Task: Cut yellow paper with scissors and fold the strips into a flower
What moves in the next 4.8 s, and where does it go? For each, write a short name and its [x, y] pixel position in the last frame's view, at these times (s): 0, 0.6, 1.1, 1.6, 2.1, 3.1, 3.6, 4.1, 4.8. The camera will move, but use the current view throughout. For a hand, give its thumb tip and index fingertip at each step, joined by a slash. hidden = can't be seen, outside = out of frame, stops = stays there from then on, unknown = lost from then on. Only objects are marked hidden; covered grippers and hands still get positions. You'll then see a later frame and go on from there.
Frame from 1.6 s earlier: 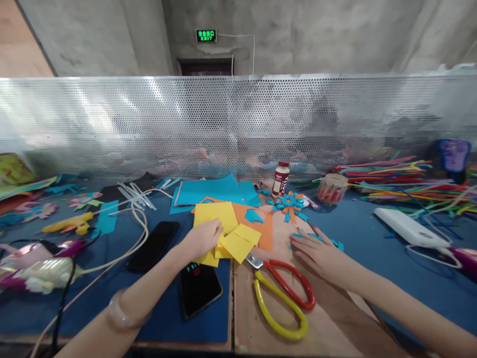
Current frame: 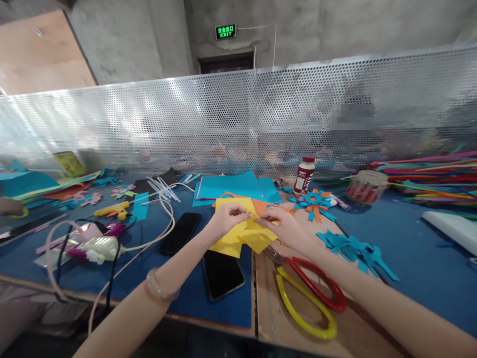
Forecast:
left hand: [254, 215]/[250, 218] [250, 210]/[246, 202] [253, 214]/[249, 209] [255, 216]/[260, 208] [255, 218]/[258, 210] [256, 217]/[255, 214] [255, 217]/[253, 215] [257, 221]/[257, 221] [251, 215]/[252, 217]
right hand: [259, 219]/[258, 223] [269, 215]/[264, 205] [264, 215]/[262, 218] [263, 220]/[260, 212] [265, 219]/[265, 211] [265, 217]/[264, 217] [262, 217]/[261, 218] [260, 221]/[261, 226] [262, 217]/[260, 220]

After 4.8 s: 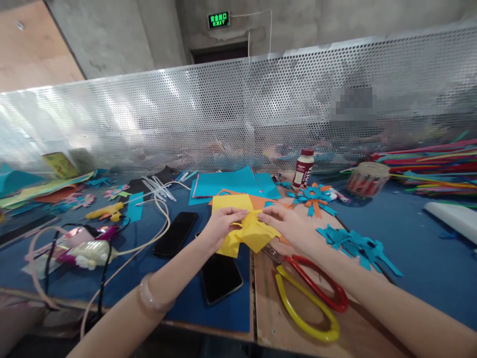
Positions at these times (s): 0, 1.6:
left hand: [248, 213]/[249, 215] [255, 221]/[254, 216]
right hand: [260, 215]/[258, 218] [304, 265]/[310, 261]

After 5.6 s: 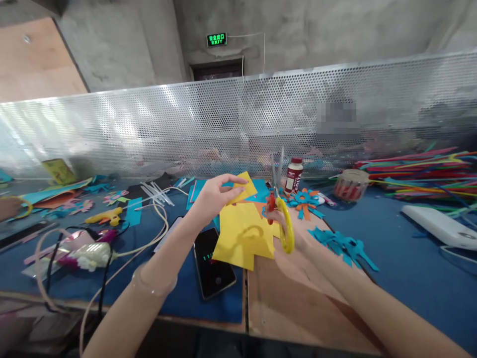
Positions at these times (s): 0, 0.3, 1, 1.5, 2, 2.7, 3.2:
scissors with red and yellow handles: [279, 205] [268, 221] [267, 215] stops
small folded yellow paper: [244, 186] [237, 175] [256, 176] [254, 177] stops
left hand: [243, 189]/[247, 182] [236, 180]/[238, 167] [254, 181]/[253, 168] [253, 183]/[252, 172] stops
right hand: [265, 203]/[261, 198] [255, 222]/[259, 222] [257, 227]/[255, 213] [257, 227]/[254, 215] [256, 225]/[254, 217] [257, 226]/[256, 219] [257, 226]/[256, 214]

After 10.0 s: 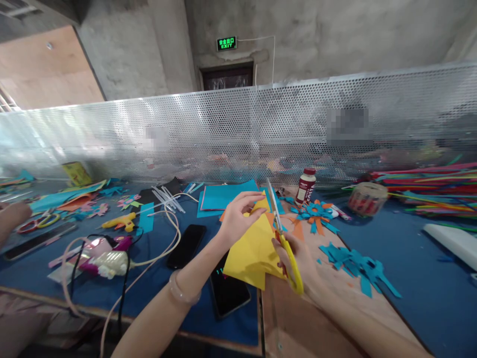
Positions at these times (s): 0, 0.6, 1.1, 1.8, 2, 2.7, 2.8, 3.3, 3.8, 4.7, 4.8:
scissors with red and yellow handles: [281, 239] [276, 226] [286, 237] stops
small folded yellow paper: [261, 203] [252, 204] [257, 216] [261, 229] [257, 230] [255, 224] [256, 225] [255, 229] [251, 231] [256, 232] [256, 231]
left hand: [265, 210]/[267, 198] [251, 203]/[254, 199] [260, 218]/[261, 213] [264, 238]/[264, 224] [262, 234]/[261, 222] [254, 222]/[257, 220] [255, 224]/[258, 219] [255, 223]/[256, 226] [252, 221]/[262, 223] [263, 240]/[259, 215] [263, 238]/[261, 219]
right hand: [271, 243]/[274, 244] [281, 229]/[284, 227] [287, 254]/[288, 251] unknown

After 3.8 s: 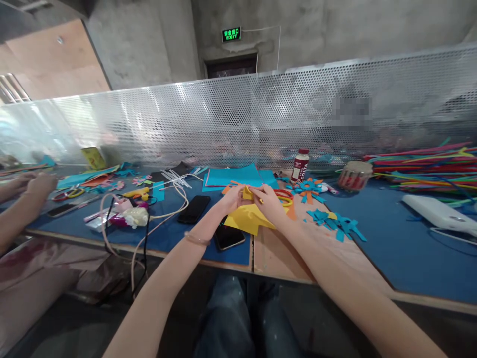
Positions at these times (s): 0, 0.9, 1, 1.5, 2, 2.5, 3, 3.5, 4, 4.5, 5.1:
left hand: [249, 185]/[258, 188] [257, 198]/[256, 184] [257, 197]/[258, 186] [253, 191]/[252, 189] [250, 186]/[252, 192] [250, 191]/[252, 189] [249, 190]/[251, 189] [251, 192]/[251, 191] stops

